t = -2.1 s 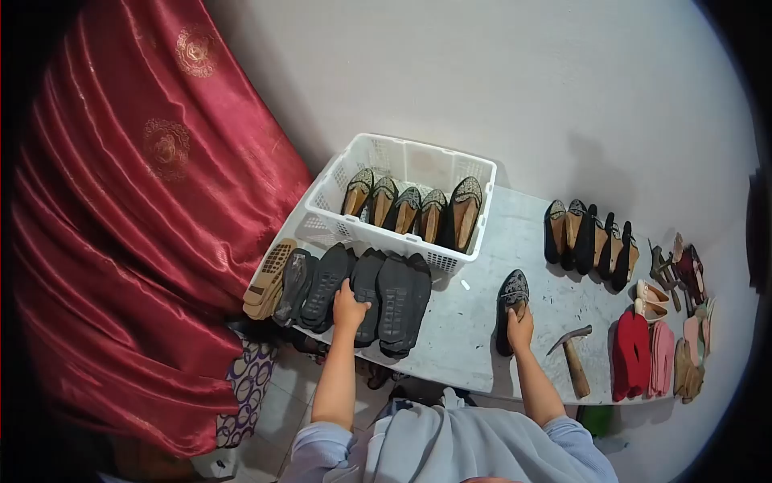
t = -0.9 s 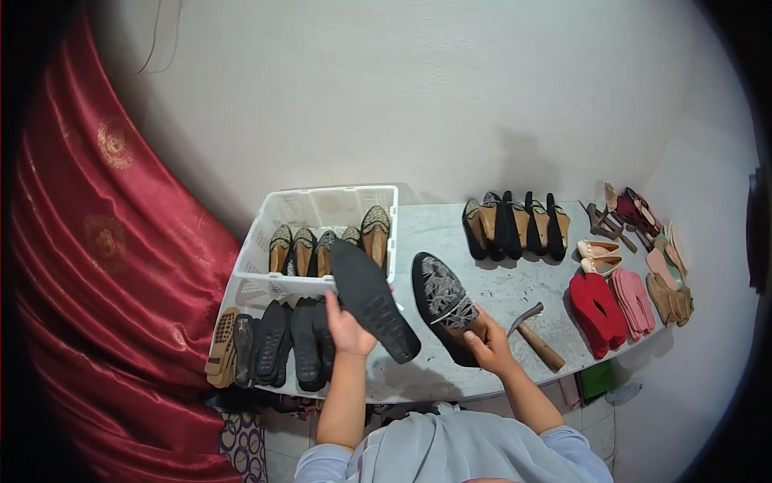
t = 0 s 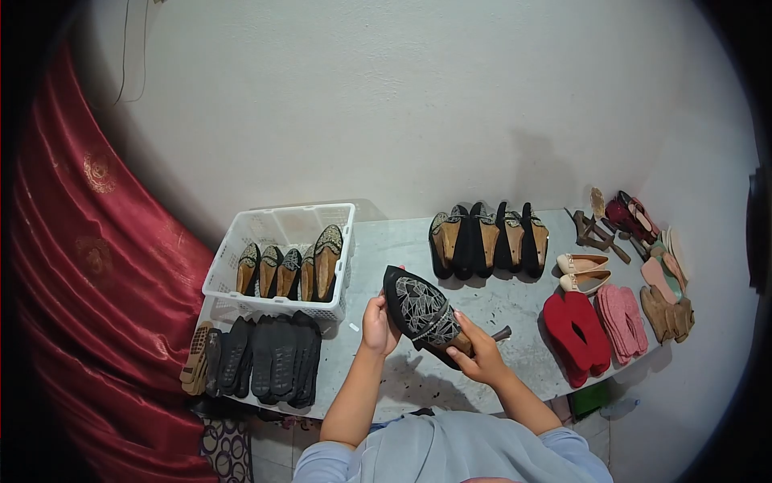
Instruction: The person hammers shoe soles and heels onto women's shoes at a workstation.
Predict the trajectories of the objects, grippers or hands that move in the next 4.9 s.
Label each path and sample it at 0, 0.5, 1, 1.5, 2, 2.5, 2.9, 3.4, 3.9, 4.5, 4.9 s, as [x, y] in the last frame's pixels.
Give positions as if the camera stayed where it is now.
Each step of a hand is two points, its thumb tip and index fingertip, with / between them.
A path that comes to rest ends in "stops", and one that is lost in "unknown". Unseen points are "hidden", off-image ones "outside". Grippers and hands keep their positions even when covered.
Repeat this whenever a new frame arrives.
black patterned loafer on wooden last: [431, 319] [427, 312] [424, 315] [413, 314] [422, 339] [412, 355] [421, 358] [414, 359] stops
black rubber sole with red logo: [393, 304] [391, 305] [419, 316] [430, 306] [423, 323] [410, 344] [420, 346] [414, 347] [409, 348] stops
left hand: [385, 295]/[403, 272] [382, 291]/[399, 270] [401, 286]/[396, 266] [364, 281]/[372, 262] [362, 285]/[381, 293] [362, 327]/[374, 327] [369, 336]/[374, 330] [385, 345]/[376, 333] [382, 343]/[368, 334] [383, 345]/[379, 339] [383, 347]/[381, 341]
right hand: [448, 351]/[457, 315] [444, 341]/[450, 306] [448, 336]/[450, 306] [480, 313]/[438, 325] [462, 357]/[457, 328] [453, 358]/[447, 333] [456, 364]/[458, 338] [448, 367]/[452, 336] [436, 366]/[439, 339] [438, 372]/[440, 341] [438, 372]/[441, 342]

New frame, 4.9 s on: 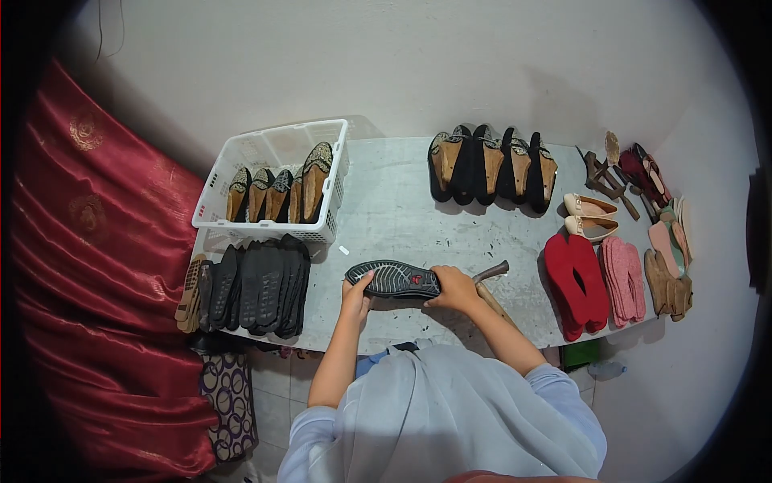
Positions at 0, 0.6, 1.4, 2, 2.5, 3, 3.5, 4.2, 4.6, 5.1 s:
black patterned loafer on wooden last: [397, 290] [398, 292] [404, 292] [405, 291] [404, 290] [415, 290] [416, 290] [422, 284] stops
wooden-handled cobbler's hammer: [490, 297] [490, 297] [486, 294] [483, 282] [471, 293] [479, 295] [472, 304] [478, 288] [466, 293] [470, 300]
left hand: [371, 273]/[369, 267] [371, 278]/[363, 269] [370, 273]/[365, 267] [371, 275]/[364, 269] [380, 274]/[349, 248] [422, 300]/[418, 268] [424, 300]/[417, 264] [419, 292]/[418, 264] stops
right hand: [427, 305]/[433, 271] [438, 274]/[441, 276] [485, 309]/[497, 305] [471, 304]/[479, 300] [465, 317]/[469, 310] [466, 315]/[475, 306] [470, 316]/[476, 314] [471, 311]/[490, 292] [463, 316]/[477, 303] [467, 321]/[480, 310]

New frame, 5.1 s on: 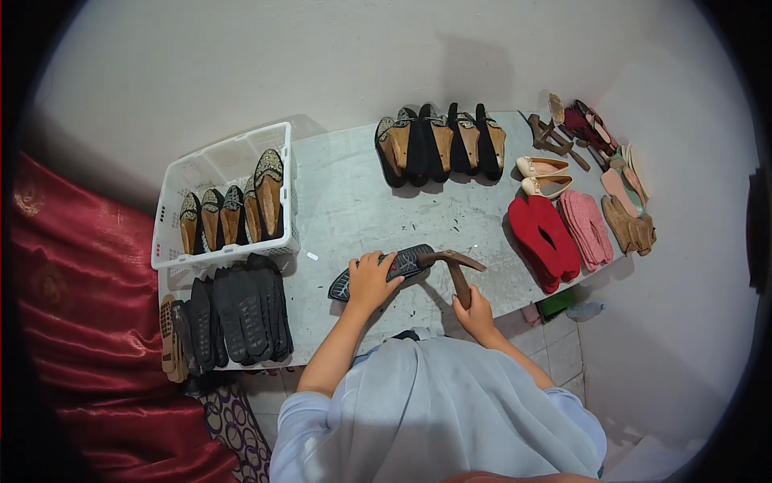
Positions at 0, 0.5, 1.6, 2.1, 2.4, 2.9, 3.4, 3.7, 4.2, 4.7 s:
wooden-handled cobbler's hammer: [460, 280] [456, 285] [441, 280] [426, 281] [423, 272] [437, 283] [452, 284] [463, 278] [468, 272] [460, 261]
left hand: [402, 281]/[394, 254] [400, 281]/[393, 254] [387, 283]/[372, 253] [387, 282]/[370, 252] [387, 280]/[369, 253] [388, 280]/[370, 251] [388, 278]/[383, 252] stops
right hand: [454, 299]/[463, 285] [454, 302]/[462, 288] [440, 299]/[445, 284] [426, 298]/[430, 282] [423, 291]/[427, 275] [439, 301]/[443, 284] [451, 297]/[455, 283] [459, 295]/[465, 284] [462, 292]/[470, 279] [459, 280]/[466, 268]

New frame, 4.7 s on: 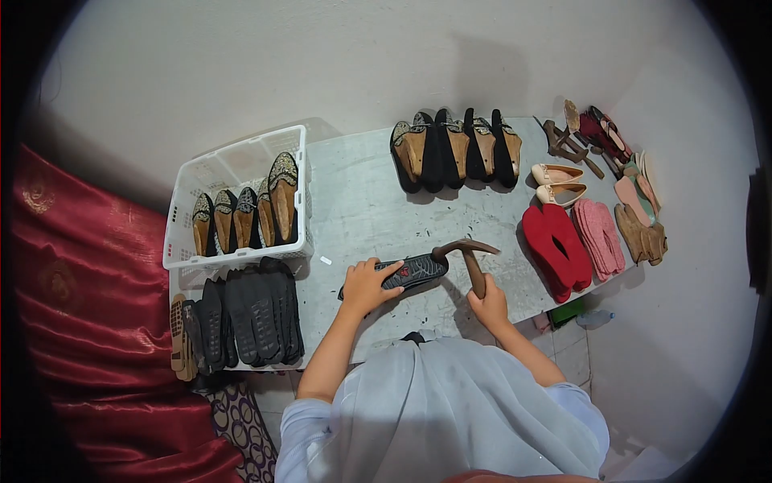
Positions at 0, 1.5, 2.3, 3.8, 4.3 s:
wooden-handled cobbler's hammer: [474, 270] [455, 277] [466, 279] [460, 275] [439, 273]
left hand: [400, 291]/[400, 263] [399, 291]/[395, 264] [399, 291]/[396, 264] [377, 307]/[364, 266] [380, 310]/[368, 267]
right hand: [472, 289]/[480, 277] [462, 300]/[464, 284] [473, 302]/[476, 286] [461, 297]/[467, 284] [443, 295]/[446, 280]

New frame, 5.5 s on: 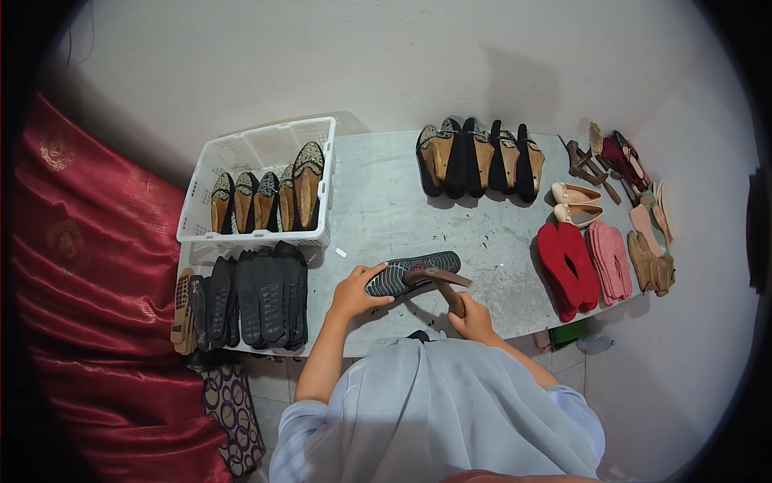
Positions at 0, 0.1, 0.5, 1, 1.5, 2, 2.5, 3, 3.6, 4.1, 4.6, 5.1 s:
wooden-handled cobbler's hammer: [450, 295] [449, 292] [453, 277] [468, 296] [459, 296] [455, 301] [445, 308] [446, 291] [453, 284] [453, 273] [443, 268] [456, 280]
left hand: [392, 302]/[386, 266] [391, 303]/[386, 266] [392, 303]/[385, 266] [391, 302]/[385, 265] [390, 302]/[385, 265] [372, 284]/[365, 273] [374, 284]/[375, 286] [373, 282]/[375, 285] [372, 281]/[375, 285] [375, 282]/[375, 281] [374, 265]/[376, 270] [387, 248]/[385, 247]
right hand: [451, 313]/[456, 297] [448, 310]/[453, 294] [454, 298]/[460, 282] [471, 313]/[475, 298] [460, 314]/[464, 298] [458, 319]/[460, 299] [447, 320]/[446, 301] [448, 312]/[451, 296] [455, 305]/[459, 292] [453, 295]/[458, 283] [444, 294]/[451, 280] [456, 305]/[464, 293]

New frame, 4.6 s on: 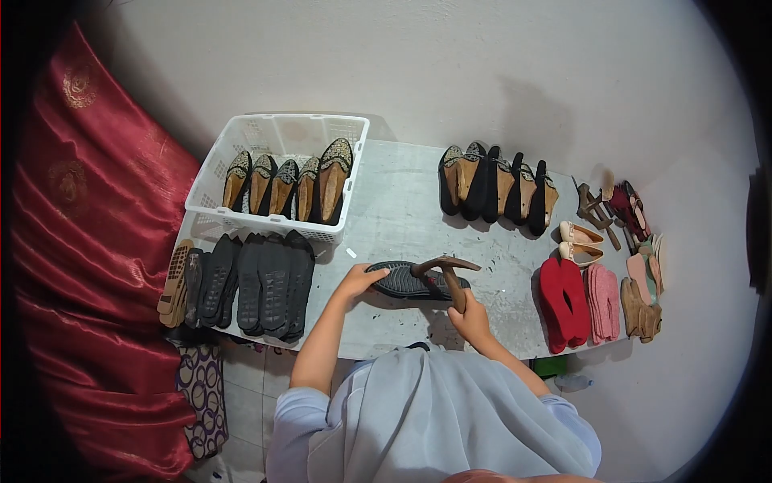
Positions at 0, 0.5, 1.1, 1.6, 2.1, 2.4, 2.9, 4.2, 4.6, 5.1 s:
black patterned loafer on wooden last: [415, 293] [415, 296] [411, 304] [419, 310] [425, 300] stops
wooden-handled cobbler's hammer: [454, 284] [464, 297] [464, 299] [460, 302] [471, 281] [460, 285] [459, 288] [434, 259] [438, 250] [455, 273]
left hand: [387, 271]/[386, 276] [403, 256]/[398, 255] [393, 256]/[387, 257] [424, 283]/[395, 268] [435, 277]/[399, 263] [437, 277]/[400, 260] [435, 276]/[399, 264] [431, 275]/[402, 265] [435, 276]/[403, 264] [437, 277]/[403, 261]
right hand: [451, 309]/[459, 297] [460, 321]/[469, 311] [449, 323]/[461, 316] [445, 323]/[460, 318] [464, 298]/[471, 294] [456, 303]/[463, 296] [455, 307]/[461, 298] [433, 280]/[440, 267] [437, 273]/[445, 262] [452, 294]/[461, 282]

